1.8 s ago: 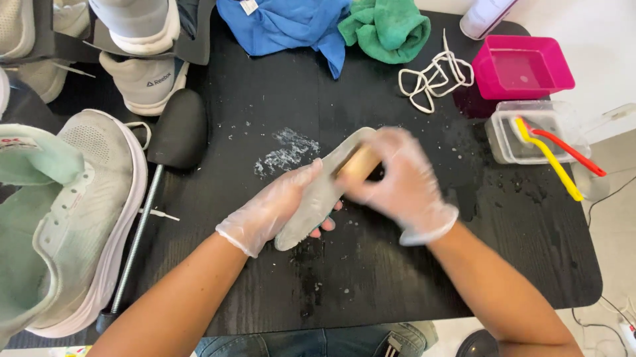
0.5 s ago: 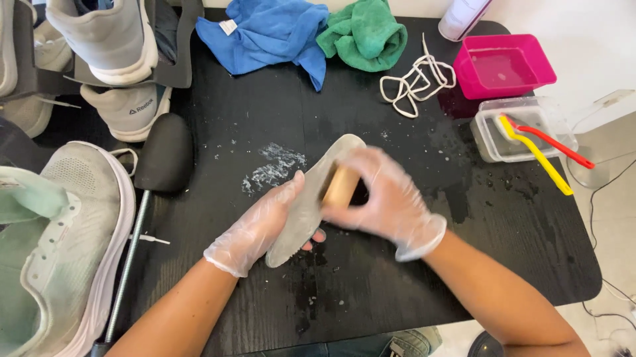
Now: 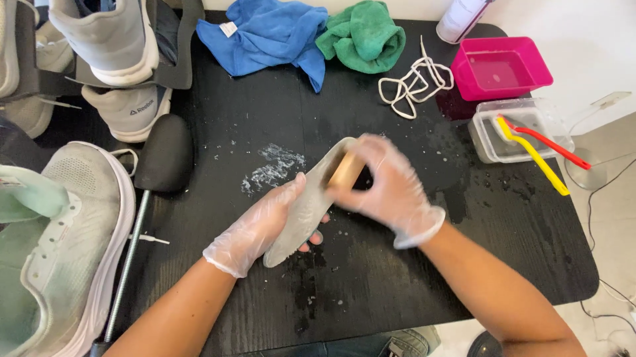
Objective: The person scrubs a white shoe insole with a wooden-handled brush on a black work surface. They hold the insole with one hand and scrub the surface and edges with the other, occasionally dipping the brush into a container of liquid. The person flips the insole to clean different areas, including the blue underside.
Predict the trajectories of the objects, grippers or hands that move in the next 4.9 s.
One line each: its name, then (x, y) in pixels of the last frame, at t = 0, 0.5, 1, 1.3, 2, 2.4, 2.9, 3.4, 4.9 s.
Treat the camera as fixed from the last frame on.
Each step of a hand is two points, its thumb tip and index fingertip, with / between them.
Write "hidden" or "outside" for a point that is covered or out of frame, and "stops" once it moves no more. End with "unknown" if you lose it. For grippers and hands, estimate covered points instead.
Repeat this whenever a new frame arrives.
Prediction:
grey insole with blue underside: (310, 202) (313, 200) (320, 202) (321, 203) (320, 193) (308, 203) (304, 196) (305, 205) (315, 202)
wooden scrub brush: (345, 171) (355, 157) (458, 102) (447, 107) (401, 141) (326, 203) (317, 208) (324, 187) (359, 163)
left hand: (307, 174)/(319, 186) (307, 176)/(319, 186) (308, 175)/(328, 207) (308, 175)/(328, 205) (299, 167)/(329, 190) (302, 171)/(320, 198) (295, 163)/(326, 204) (301, 174)/(323, 210) (309, 177)/(320, 182)
right hand: (325, 197)/(344, 147) (335, 178)/(360, 133) (472, 106)/(468, 86) (454, 114)/(456, 91) (391, 157)/(407, 111) (312, 242)/(331, 191) (297, 248)/(321, 196) (297, 213)/(326, 167) (343, 185)/(366, 145)

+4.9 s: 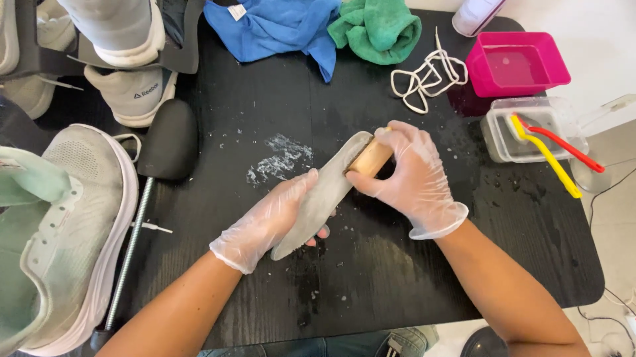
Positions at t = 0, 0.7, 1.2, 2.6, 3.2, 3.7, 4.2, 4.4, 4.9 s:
grey insole with blue underside: (322, 196) (317, 200) (316, 201) (319, 201) (313, 197) (315, 193) (317, 184) (314, 194) (323, 199)
wooden scrub brush: (369, 159) (339, 195) (339, 200) (351, 185) (325, 209) (317, 214) (310, 224) (337, 169) (342, 166)
left hand: (317, 171)/(326, 176) (320, 175)/(326, 178) (318, 174)/(327, 176) (319, 175)/(327, 178) (311, 180)/(315, 169) (313, 176)/(324, 172) (315, 170)/(324, 175) (307, 167)/(329, 185) (316, 167)/(342, 180)
right hand: (351, 181)/(376, 140) (320, 229)/(332, 173) (318, 235)/(330, 179) (328, 210)/(344, 161) (307, 253)/(322, 191) (296, 256)/(310, 195) (295, 273)/(305, 213) (314, 198)/(339, 150) (320, 198)/(347, 148)

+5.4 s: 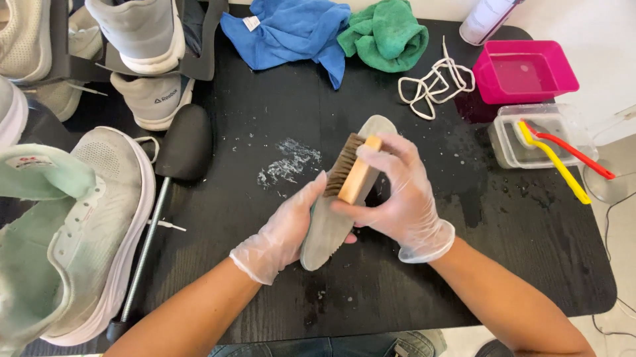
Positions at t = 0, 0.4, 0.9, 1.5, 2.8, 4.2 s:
grey insole with blue underside: (336, 200) (336, 176) (328, 170) (334, 172) (325, 174) (334, 186)
wooden scrub brush: (353, 170) (330, 206) (322, 220) (335, 204) (326, 222) (334, 203)
left hand: (327, 174)/(348, 192) (330, 162)/(346, 182) (305, 164)/(337, 170) (315, 171)/(323, 140) (311, 164)/(326, 140) (311, 172)/(349, 179)
right hand: (332, 198)/(361, 151) (309, 239)/(327, 188) (311, 263)/(321, 204) (316, 240)/(331, 183) (309, 266)/(320, 203) (321, 242)/(342, 183)

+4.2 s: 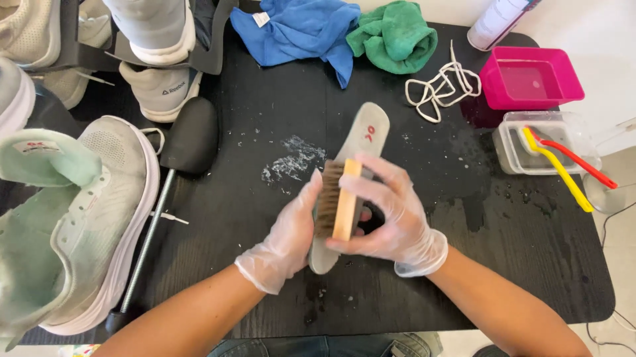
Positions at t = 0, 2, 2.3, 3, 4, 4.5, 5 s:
grey insole with blue underside: (340, 184) (335, 174) (323, 163) (336, 173) (345, 182) (341, 185) (336, 190)
wooden scrub brush: (340, 200) (354, 185) (335, 209) (354, 186) (373, 166) (374, 165) (368, 176)
left hand: (318, 169)/(355, 178) (331, 187)/(336, 153) (319, 173)/(315, 138) (328, 189)/(330, 148) (334, 185)/(355, 157) (336, 196)/(347, 154) (332, 199)/(349, 151)
right hand: (325, 239)/(349, 181) (336, 225)/(361, 157) (324, 250)/(344, 167) (338, 221)/(375, 143) (349, 204)/(402, 128) (347, 203)/(400, 128) (343, 215)/(385, 141)

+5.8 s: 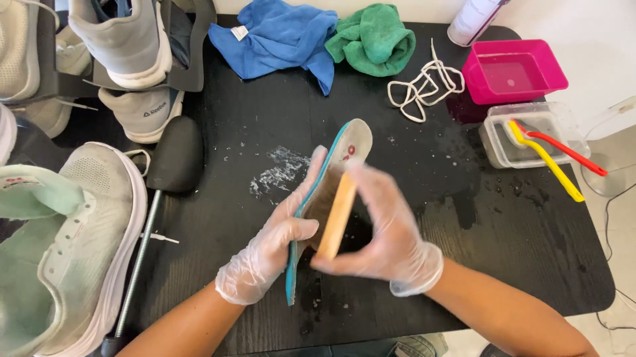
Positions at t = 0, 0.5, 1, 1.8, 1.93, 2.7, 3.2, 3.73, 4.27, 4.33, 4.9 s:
grey insole with blue underside: (316, 204) (312, 207) (314, 205) (312, 208) (307, 206) (310, 216) (296, 245) (297, 252) (299, 256) (302, 258) (296, 257)
wooden scrub brush: (333, 214) (335, 216) (329, 219) (358, 178) (331, 217) (373, 161) (325, 225) (320, 250) (325, 222) (335, 205) (339, 213)
left hand: (314, 223)/(325, 153) (315, 214)/(327, 154) (327, 215)/(322, 152) (304, 224)/(332, 157) (304, 213)/(329, 155) (298, 218)/(334, 160) (310, 192)/(313, 152) (298, 178)/(330, 164) (307, 182)/(331, 163) (314, 183)/(344, 193) (301, 183)/(333, 163)
right hand: (317, 255)/(358, 165) (317, 256)/(357, 167) (313, 255)/(349, 168) (337, 216)/(385, 133) (314, 258)/(353, 165) (351, 197)/(402, 120) (311, 266)/(344, 177) (307, 294)/(329, 200) (311, 265)/(337, 179) (316, 247)/(353, 166) (321, 252)/(348, 170)

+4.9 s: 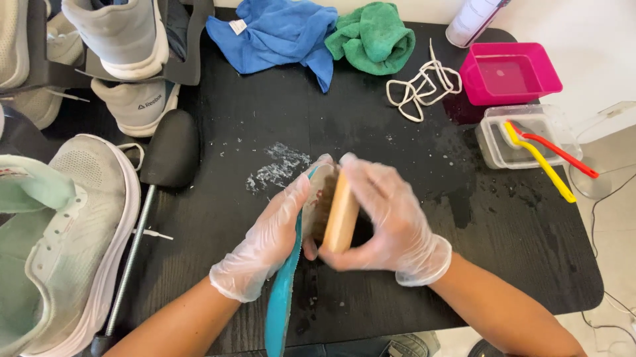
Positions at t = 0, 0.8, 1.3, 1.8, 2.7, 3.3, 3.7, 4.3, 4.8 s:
grey insole with blue underside: (294, 256) (294, 252) (299, 256) (298, 256) (302, 257) (298, 250) (300, 255) (304, 265) (305, 262)
wooden scrub brush: (338, 211) (327, 236) (320, 242) (330, 209) (328, 212) (318, 233) (334, 216) (325, 239) (338, 210)
left hand: (300, 181)/(332, 161) (315, 168)/(323, 158) (305, 180)/(325, 154) (303, 179)/(332, 156) (305, 192)/(324, 155) (292, 192)/(313, 149) (299, 195)/(320, 155) (306, 197)/(331, 159) (310, 197)/(338, 164)
right hand: (319, 251)/(348, 169) (311, 269)/(331, 184) (300, 272)/(323, 193) (308, 243)/(335, 175) (312, 237)/(333, 191) (300, 270)/(319, 213) (313, 253)/(334, 197) (303, 268)/(319, 219) (309, 246)/(334, 198)

